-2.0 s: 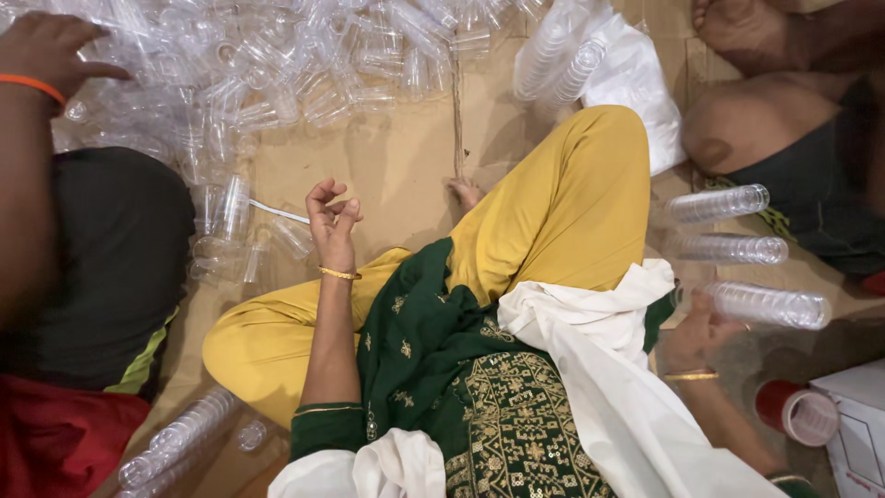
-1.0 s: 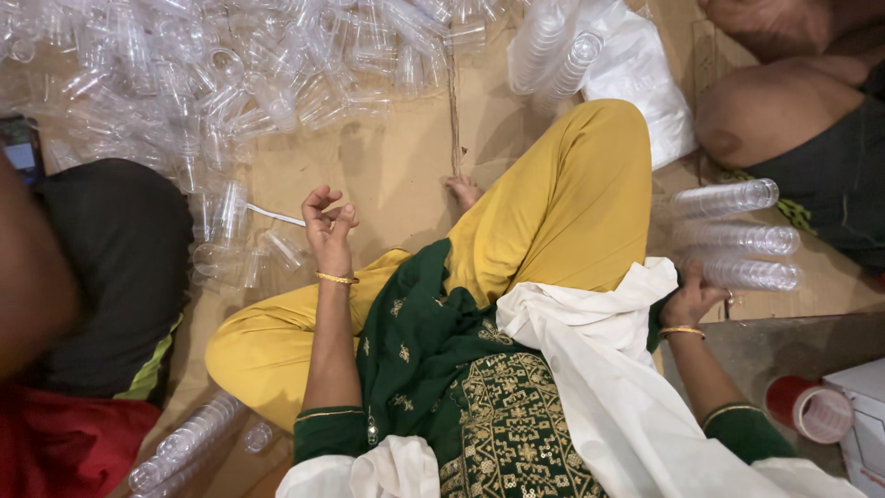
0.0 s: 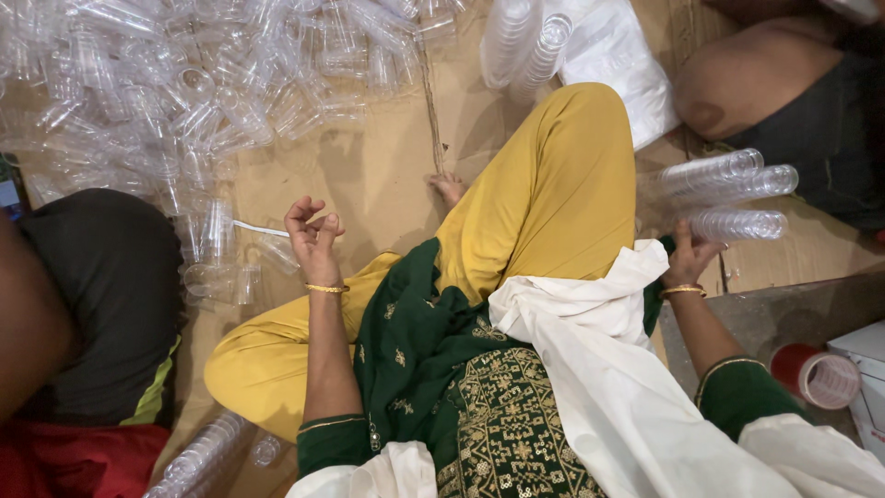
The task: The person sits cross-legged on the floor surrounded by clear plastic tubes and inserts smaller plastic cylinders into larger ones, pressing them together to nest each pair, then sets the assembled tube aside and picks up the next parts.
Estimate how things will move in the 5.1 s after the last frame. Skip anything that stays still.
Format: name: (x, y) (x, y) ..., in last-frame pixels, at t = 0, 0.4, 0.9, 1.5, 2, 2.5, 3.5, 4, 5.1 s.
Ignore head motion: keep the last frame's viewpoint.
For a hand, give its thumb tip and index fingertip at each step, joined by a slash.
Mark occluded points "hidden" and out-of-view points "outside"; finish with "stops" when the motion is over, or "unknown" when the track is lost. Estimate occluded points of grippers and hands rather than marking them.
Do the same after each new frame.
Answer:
long stack of clear plastic cups: (733, 224) (726, 215) (723, 206) (695, 217) stops
long stack of clear plastic cups: (737, 187) (731, 175) (729, 157) (687, 178) stops
left hand: (333, 216)/(307, 200) (332, 219)/(306, 201) (332, 217)/(306, 202) (326, 223)/(300, 207) (326, 222)/(294, 205) (335, 221)/(304, 200) (222, 237)/(182, 238) (250, 195)/(190, 174) (284, 196)/(251, 181)
right hand: (683, 214)/(721, 206) (664, 204)/(702, 191) (656, 222)/(713, 211) (589, 228)/(614, 214) (524, 60)/outside (509, 80)/(548, 47) (402, 175)/(397, 152) (384, 194)/(378, 177) (385, 172)/(384, 145)

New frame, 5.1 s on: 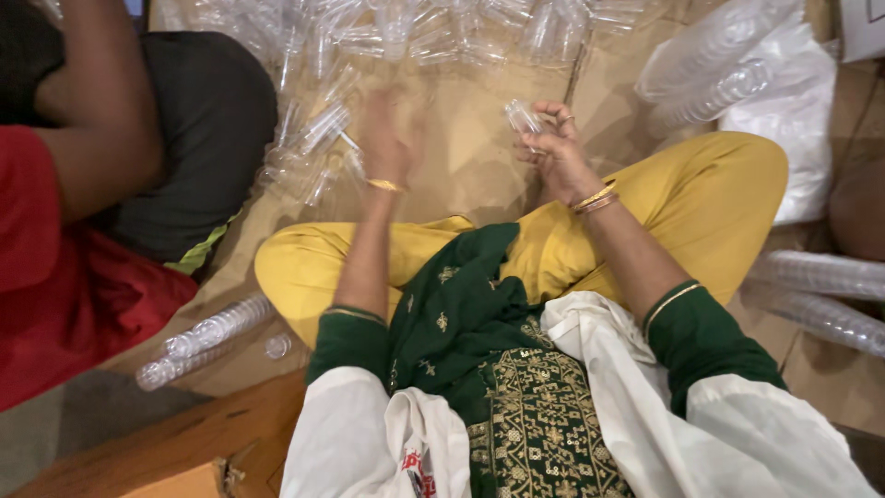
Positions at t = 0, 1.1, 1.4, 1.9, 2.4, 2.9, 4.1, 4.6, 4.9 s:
stack of nested clear plastic cups: (526, 122) (483, 138) (491, 145) (542, 129) (578, 112) (615, 91) (572, 106) (623, 98) (612, 98)
short stack of clear plastic cups: hidden hidden hidden hidden (513, 125) (517, 121) (536, 120) (584, 77) (573, 78)
left hand: (421, 118)/(399, 90) (494, 145)/(469, 123) (488, 142)/(462, 96) (465, 110)/(455, 81) (497, 111)/(488, 82) (535, 137)/(508, 93) (526, 133)/(547, 95) (561, 51)/(571, 10) (534, 67)/(542, 32)
right hand: (528, 136)/(537, 108) (488, 193)/(512, 115) (521, 163)/(494, 141) (572, 116)/(516, 128) (632, 102)/(551, 96) (645, 91)/(595, 73) (587, 91)/(562, 102) (651, 88)/(607, 87) (637, 91)/(605, 91)

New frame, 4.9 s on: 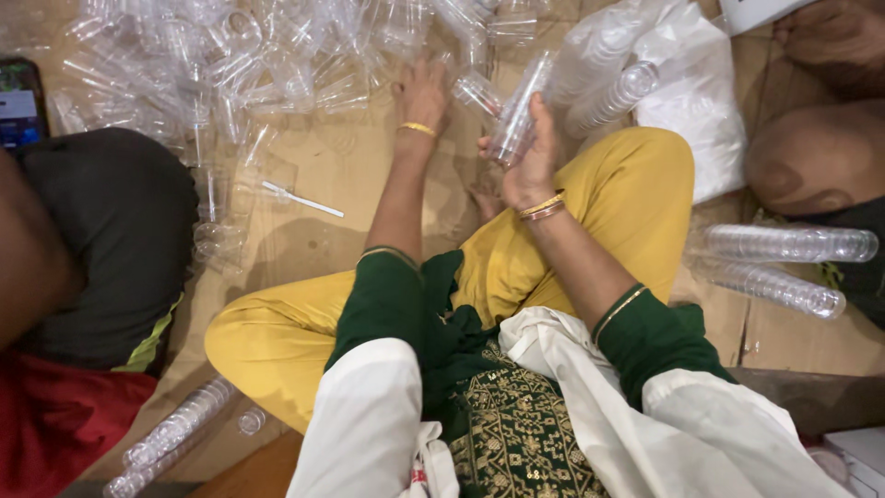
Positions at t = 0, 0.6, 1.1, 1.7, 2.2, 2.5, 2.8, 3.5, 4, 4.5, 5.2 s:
stack of nested clear plastic cups: (521, 109) (492, 121) (508, 130) (480, 176) (535, 125) (560, 102) (543, 101) (520, 136) (526, 136) (501, 154) (515, 148)
short stack of clear plastic cups: (480, 97) (419, 114) (431, 117) (464, 98) (523, 57) (541, 54) (507, 63) (435, 116) (438, 120) (402, 121) (429, 124)
left hand: (447, 85)/(445, 51) (414, 120)/(383, 91) (361, 96)/(362, 63) (425, 93)/(419, 60) (429, 96)/(418, 41) (407, 91)/(403, 55) (389, 102)/(372, 98) (428, 114)/(396, 57) (441, 136)/(440, 84) (397, 135)/(394, 95) (453, 153)/(436, 115)
right hand: (542, 100)/(515, 102) (517, 110)/(473, 119) (543, 116)/(491, 116) (472, 213)/(477, 161) (517, 164)/(544, 114) (569, 120)/(542, 111) (567, 105)/(531, 97) (553, 121)/(496, 128) (560, 120)/(498, 129) (537, 143)/(473, 148) (553, 136)/(487, 141)

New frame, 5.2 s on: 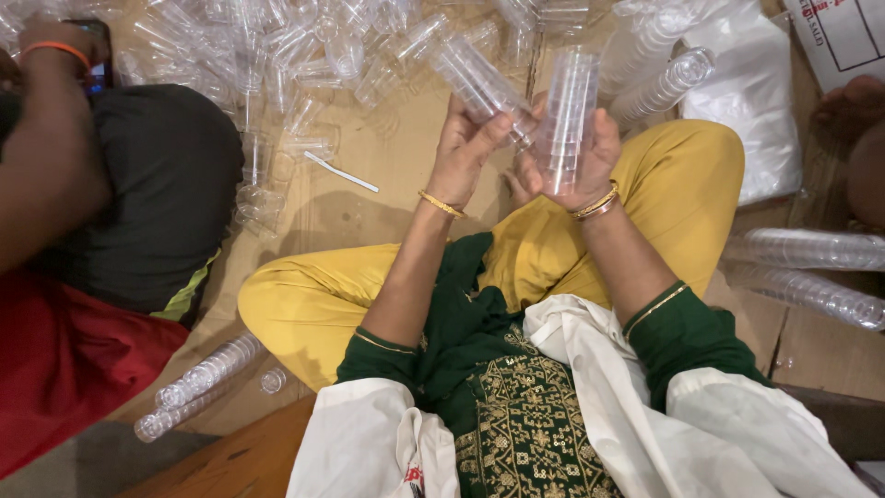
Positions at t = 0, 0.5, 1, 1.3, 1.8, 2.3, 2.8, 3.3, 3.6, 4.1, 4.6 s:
stack of nested clear plastic cups: (567, 120) (570, 98) (484, 103) (489, 102) (522, 107) (524, 108) (696, 249) (636, 340) (492, 370) (416, 398) (420, 365)
short stack of clear plastic cups: (484, 91) (438, 58) (416, 49) hidden hidden hidden hidden hidden hidden hidden hidden
left hand: (504, 122)/(491, 85) (471, 100)/(450, 69) (440, 77)/(437, 57) (468, 99)/(467, 70) (509, 128)/(530, 74) (555, 157)/(541, 101) (620, 239)/(632, 160) (504, 225)/(502, 178) (439, 222)/(425, 178) (368, 189)/(344, 156) (376, 127)/(347, 102)
right hand: (608, 110)/(539, 112) (604, 91)/(545, 77) (497, 154)/(515, 101) (563, 117)/(565, 78) (633, 170)/(656, 101) (565, 167)/(622, 93) (645, 253)/(682, 203) (580, 330)/(642, 280) (457, 377)/(493, 324) (395, 416)/(394, 353) (421, 388)/(379, 327)

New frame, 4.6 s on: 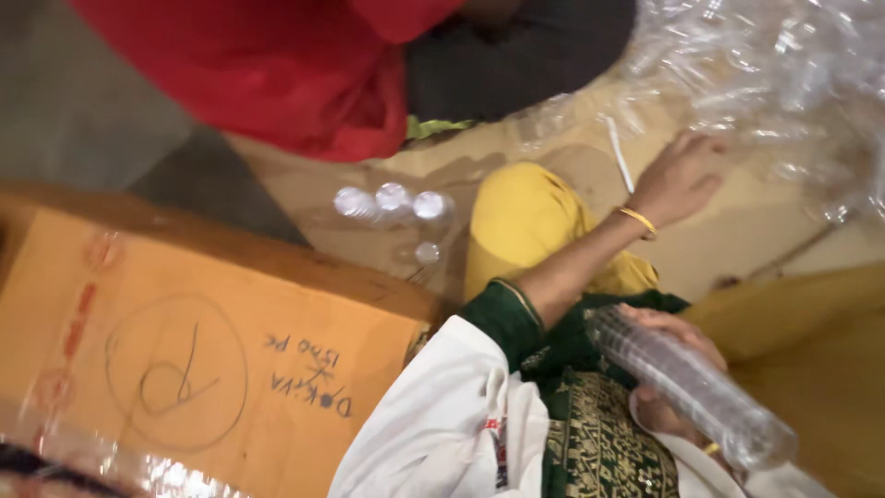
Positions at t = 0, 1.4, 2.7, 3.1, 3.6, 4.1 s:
stack of nested clear plastic cups: (689, 387) (665, 383) (725, 376) (785, 418) outside outside
left hand: (719, 177)/(724, 142) (712, 182)/(713, 155) (712, 204)/(718, 182) (699, 216)/(703, 194) (679, 258)/(692, 238) (667, 275)/(686, 256)
right hand: (645, 396)/(686, 334) (622, 388)/(675, 334) (685, 374)/(748, 337) (740, 399)/(807, 368) outside outside

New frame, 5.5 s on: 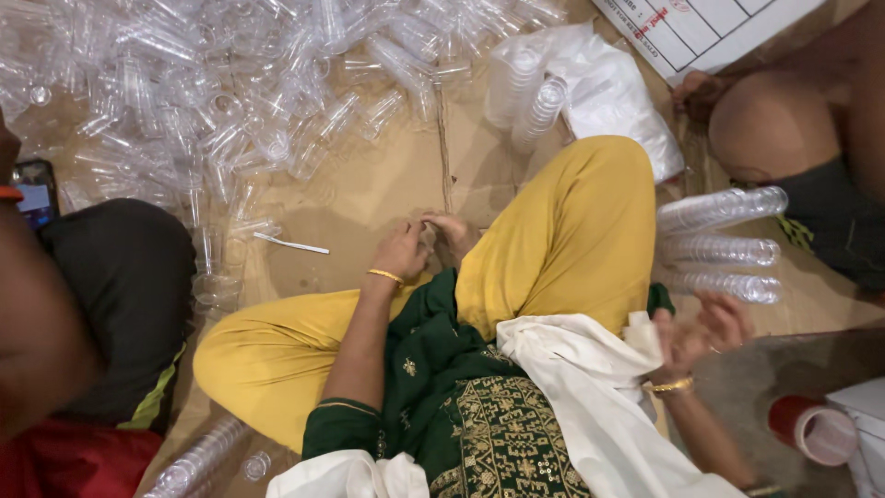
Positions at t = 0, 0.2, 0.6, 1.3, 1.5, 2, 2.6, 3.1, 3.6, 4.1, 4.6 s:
short stack of clear plastic cups: (402, 69) (402, 69) (402, 69) (395, 64) (402, 83) (424, 175) (408, 186) (405, 190) (402, 187) stops
left hand: (428, 252)/(420, 225) (424, 246)/(417, 223) (407, 196)/(393, 173) (387, 79)/(376, 31) (390, 124)/(376, 76) (383, 193)/(352, 152) (399, 187)/(376, 158) (403, 187)/(375, 161) (396, 185)/(373, 162) (375, 182)/(369, 166) (374, 182)/(367, 166)
right hand: (663, 311)/(714, 310) (543, 261)/(569, 252) (419, 195)/(421, 169) (433, 164)/(437, 145) (458, 135)/(461, 125) (438, 173)/(405, 180) (414, 206)/(408, 186) (410, 213)/(406, 188) (409, 206)/(404, 187) stops

